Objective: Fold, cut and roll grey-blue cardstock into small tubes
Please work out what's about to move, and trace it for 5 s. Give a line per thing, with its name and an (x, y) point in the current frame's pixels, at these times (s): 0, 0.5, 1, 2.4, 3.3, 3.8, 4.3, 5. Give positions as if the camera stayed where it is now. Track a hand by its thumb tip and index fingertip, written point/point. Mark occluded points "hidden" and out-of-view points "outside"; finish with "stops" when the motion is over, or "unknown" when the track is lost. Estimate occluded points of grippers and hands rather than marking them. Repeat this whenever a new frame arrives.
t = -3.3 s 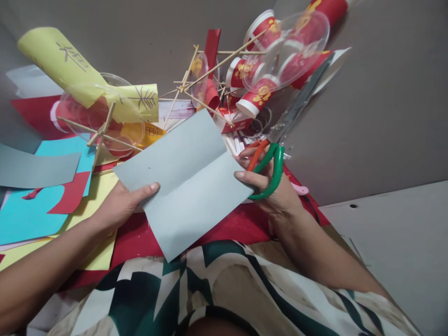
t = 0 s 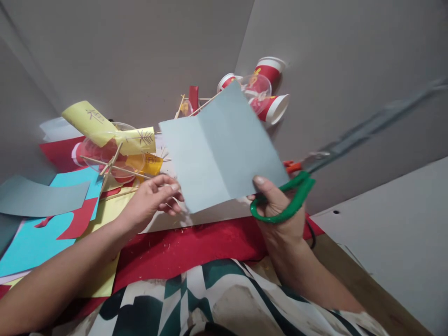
grey-blue cardstock sheet: (218, 154) (183, 181) (186, 183) (203, 204) (198, 200) (200, 197) (201, 198) (196, 199)
large scissors with green and orange handles: (315, 163) (233, 221) hidden (220, 180) (226, 175) (271, 219) (282, 281) (252, 258)
left hand: (183, 188)/(177, 192) (197, 182)/(203, 187) (179, 191)/(189, 189) (204, 224)/(206, 198) (212, 251)/(214, 219) (209, 238)/(213, 222) (210, 237)/(208, 229) (213, 234)/(208, 227)
right hand: (255, 174)/(268, 174) (217, 217)/(221, 214) unknown

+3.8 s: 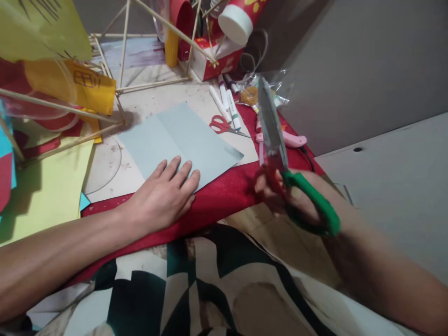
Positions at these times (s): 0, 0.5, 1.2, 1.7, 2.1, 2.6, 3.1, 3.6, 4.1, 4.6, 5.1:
grey-blue cardstock sheet: (178, 145) (180, 146) (173, 148) (174, 144) (174, 143) (174, 144) (173, 147) (172, 151) (182, 159) (167, 160) (179, 157)
large scissors with green and orange handles: (279, 166) (274, 231) (243, 213) (243, 213) (243, 212) (240, 212) (238, 212) (242, 215) (247, 219) (254, 212) (258, 208)
left hand: (192, 196)/(197, 176) (193, 195)/(191, 184) (196, 192)/(191, 183) (197, 192)/(197, 185) (196, 191)/(197, 186) (193, 191)/(197, 186) (191, 190)/(193, 190) (196, 196)/(197, 194) (163, 132)/(152, 116) (148, 134)/(145, 126) (157, 143)/(160, 118)
right hand: (270, 183)/(258, 192) (277, 260)/(297, 278) (244, 225)/(270, 250) (239, 223)/(261, 248) (237, 225)/(261, 248) (233, 222)/(256, 246) (238, 226)/(258, 245) (236, 227)/(254, 249) (240, 237)/(261, 245) (250, 233)/(268, 236) (262, 229)/(265, 233)

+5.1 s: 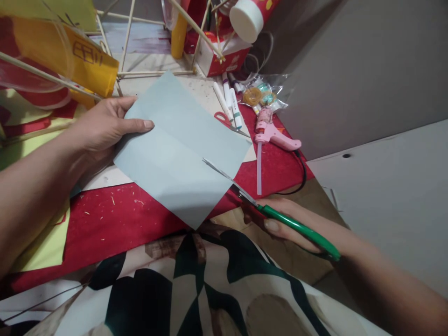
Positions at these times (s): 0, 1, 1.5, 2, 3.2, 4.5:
grey-blue cardstock sheet: (181, 147) (185, 152) (185, 150) (190, 154) (199, 162) (203, 179)
left hand: (159, 130)/(163, 105) (163, 133)/(164, 114) (164, 131)/(165, 113) (167, 141)/(172, 119) (162, 147)/(173, 130) (171, 156)/(182, 132)
right hand: (260, 224)/(260, 229) (254, 229)/(263, 231) (247, 228)/(267, 231) (252, 222)/(253, 232) (252, 224)/(268, 230) unknown

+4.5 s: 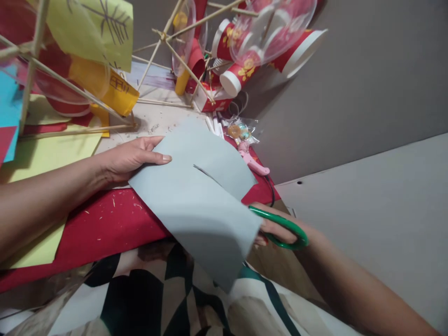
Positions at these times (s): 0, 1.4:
grey-blue cardstock sheet: (199, 187) (190, 174)
left hand: (178, 165)/(185, 149) (168, 159)/(174, 139)

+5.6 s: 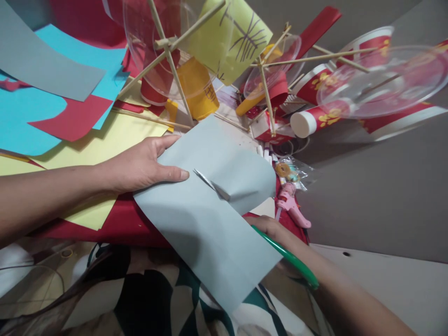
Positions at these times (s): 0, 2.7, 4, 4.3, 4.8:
grey-blue cardstock sheet: (214, 205) (205, 249) (168, 244) (197, 188) (211, 151)
large scissors with green and orange handles: (252, 227) (238, 223) hidden (275, 155) (243, 144)
left hand: (191, 177)/(201, 148) (201, 187)/(213, 165) (177, 158)/(177, 151) (179, 119)/(177, 111) (178, 130)/(178, 100)
right hand: (234, 246)/(228, 249) (222, 238)/(220, 243) unknown

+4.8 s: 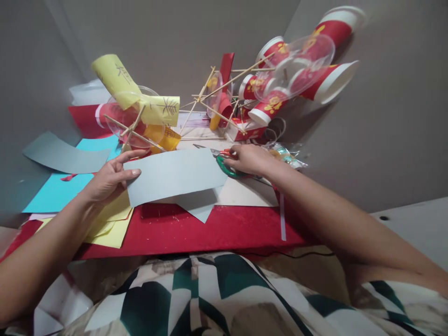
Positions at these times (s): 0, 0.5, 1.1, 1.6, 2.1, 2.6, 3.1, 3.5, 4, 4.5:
grey-blue cardstock sheet: (175, 175) (201, 153) (183, 179) (176, 187) (179, 192) (179, 192) (170, 171) (174, 178) stops
left hand: (145, 173)/(146, 156) (162, 164)/(162, 144) (159, 187)/(155, 196) (161, 191)/(160, 186) (164, 194)/(170, 189) (165, 182)/(165, 187) (160, 170)/(165, 168) (163, 176)/(168, 169) stops
right hand: (227, 159)/(233, 157) (221, 146)/(218, 146) (185, 168)/(186, 166) (190, 185)/(171, 174) (189, 190)/(173, 183) (188, 191)/(173, 184) (185, 170)/(191, 177) (182, 176)/(198, 189) (185, 176)/(198, 192) (181, 175)/(200, 195)

